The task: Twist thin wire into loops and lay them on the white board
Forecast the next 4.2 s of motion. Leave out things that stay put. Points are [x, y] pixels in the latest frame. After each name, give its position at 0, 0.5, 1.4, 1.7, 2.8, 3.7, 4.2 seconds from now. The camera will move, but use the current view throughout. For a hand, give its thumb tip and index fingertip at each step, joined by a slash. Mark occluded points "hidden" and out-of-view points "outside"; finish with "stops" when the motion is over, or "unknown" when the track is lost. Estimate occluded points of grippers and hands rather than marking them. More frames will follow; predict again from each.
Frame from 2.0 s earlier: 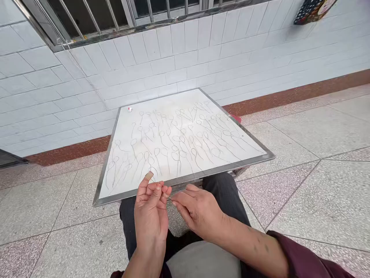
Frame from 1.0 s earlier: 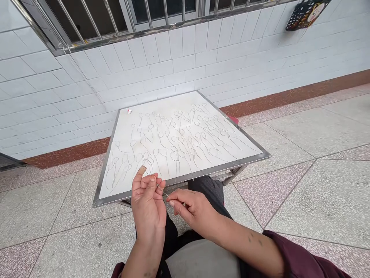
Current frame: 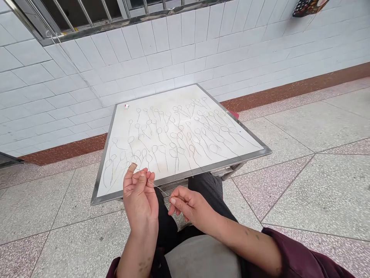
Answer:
thin metal wire: [162, 192] [165, 192] [162, 185] [162, 189] [164, 201] [165, 192] [180, 188]
left hand: [145, 172]/[134, 165] [149, 169]/[139, 161] [151, 167]/[140, 160] [153, 167]/[142, 161] [149, 169]/[139, 162] [160, 172]/[151, 165] [179, 187]/[171, 173]
right hand: [170, 200]/[172, 206] [172, 202]/[177, 210] [165, 192]/[166, 191] [167, 193]/[165, 195] [172, 208]/[172, 216] [167, 201]/[168, 205] [178, 180]/[177, 178]

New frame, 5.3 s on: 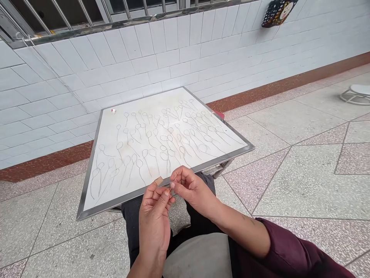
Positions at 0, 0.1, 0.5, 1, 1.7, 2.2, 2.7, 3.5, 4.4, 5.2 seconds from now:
thin metal wire: [171, 192] [171, 191] [172, 193] [173, 193] [173, 193] [171, 194] [173, 196] [173, 201] [172, 208] [168, 214]
left hand: [169, 189]/[161, 180] [170, 189]/[163, 180] [172, 190]/[163, 179] [173, 189]/[165, 179] [172, 190]/[162, 179] [170, 191]/[163, 183] [172, 193]/[167, 182] [174, 193]/[170, 183] [173, 196]/[165, 182] [168, 196]/[159, 185]
right hand: [170, 186]/[172, 183] [169, 187]/[171, 183] [169, 189]/[173, 189] [170, 185]/[174, 187] [172, 188]/[171, 186] [172, 191]/[168, 179] [173, 190]/[165, 190] [174, 190]/[165, 187] [175, 183]/[168, 178] [169, 198]/[169, 191]

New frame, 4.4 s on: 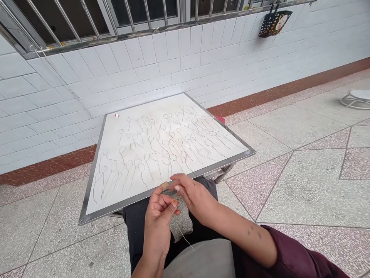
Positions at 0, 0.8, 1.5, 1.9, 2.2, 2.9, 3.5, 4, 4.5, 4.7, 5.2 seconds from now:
thin metal wire: [175, 212] [171, 217] [175, 220] [174, 217] [174, 217] [181, 217] [169, 207] [161, 207] [158, 211] [157, 214] [155, 214]
left hand: [176, 199]/[168, 185] [171, 199]/[162, 188] [178, 202]/[171, 189] [177, 199]/[171, 188] [176, 199]/[171, 187] [173, 199]/[172, 187] [165, 195]/[156, 184] [157, 194]/[146, 184] [155, 193]/[143, 184] [152, 193]/[141, 183] [149, 193]/[138, 185]
right hand: [178, 186]/[171, 181] [172, 201]/[172, 194] [175, 182]/[175, 195] [176, 184]/[169, 192] [177, 183]/[171, 190] [174, 194]/[177, 198] [168, 191]/[169, 197] [162, 210]/[166, 211] [156, 219]/[165, 218] [157, 225]/[161, 223] [154, 233]/[159, 227]

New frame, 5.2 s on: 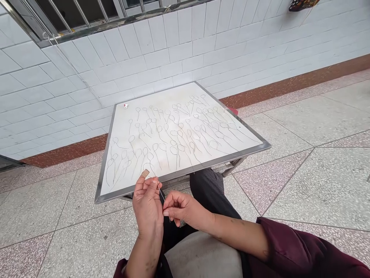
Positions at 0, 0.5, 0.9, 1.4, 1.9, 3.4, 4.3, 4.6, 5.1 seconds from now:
thin metal wire: [162, 198] [161, 201] [159, 199] [162, 205] [180, 204] [168, 198] stops
left hand: [157, 178]/[147, 171] [154, 181]/[145, 174] [152, 179]/[144, 174] [152, 178]/[145, 172] [179, 186]/[172, 177] [164, 184]/[157, 177] [163, 188]/[157, 180] stops
right hand: [161, 215]/[166, 210] [158, 219]/[167, 216] [161, 222]/[169, 217] [174, 198]/[181, 200] [179, 181]/[179, 183] [168, 202]/[172, 203] [166, 202]/[172, 203] [165, 203]/[172, 203] [167, 199]/[173, 204]

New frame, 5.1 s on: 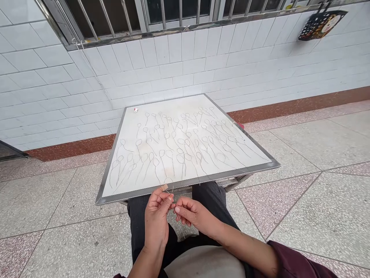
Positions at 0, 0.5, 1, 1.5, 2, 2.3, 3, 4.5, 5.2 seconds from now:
thin metal wire: [173, 206] [172, 207] [171, 208] [170, 209] [171, 212] [177, 214] [168, 205] [174, 222] [171, 215]
left hand: [172, 194]/[167, 187] [168, 193]/[163, 186] [162, 192]/[156, 184] [164, 193]/[158, 185] [166, 194]/[160, 187] [172, 196]/[166, 186] [159, 191]/[155, 186] [175, 200]/[172, 192] [174, 195]/[170, 189]
right hand: [175, 208]/[179, 214] [174, 209]/[179, 214] [171, 217]/[177, 216] [171, 220]/[177, 221] [171, 218]/[177, 221] [180, 194]/[179, 196] [168, 214]/[175, 217] [175, 186]/[175, 182] [176, 190]/[173, 189]

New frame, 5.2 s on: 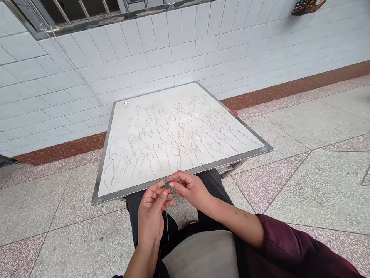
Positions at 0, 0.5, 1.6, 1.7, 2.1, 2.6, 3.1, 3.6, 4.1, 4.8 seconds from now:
thin metal wire: [166, 210] [168, 210] [166, 215] [168, 215] [174, 213] [171, 215] [166, 215] [168, 208] [165, 193] [161, 191]
left hand: [168, 190]/[164, 184] [167, 190]/[164, 183] [166, 189]/[163, 183] [167, 190]/[164, 183] [168, 189]/[164, 181] [163, 188]/[160, 178] [168, 190]/[161, 176] [169, 195]/[156, 174] [167, 202]/[153, 181] [161, 191]/[151, 176]
right hand: [170, 185]/[167, 183] [172, 185]/[164, 178] [181, 181]/[168, 182] [181, 180]/[170, 178] [178, 177]/[169, 180] [168, 182]/[163, 182] [167, 183]/[165, 186] [167, 177]/[168, 182] [167, 176]/[166, 181] [161, 186]/[161, 189]

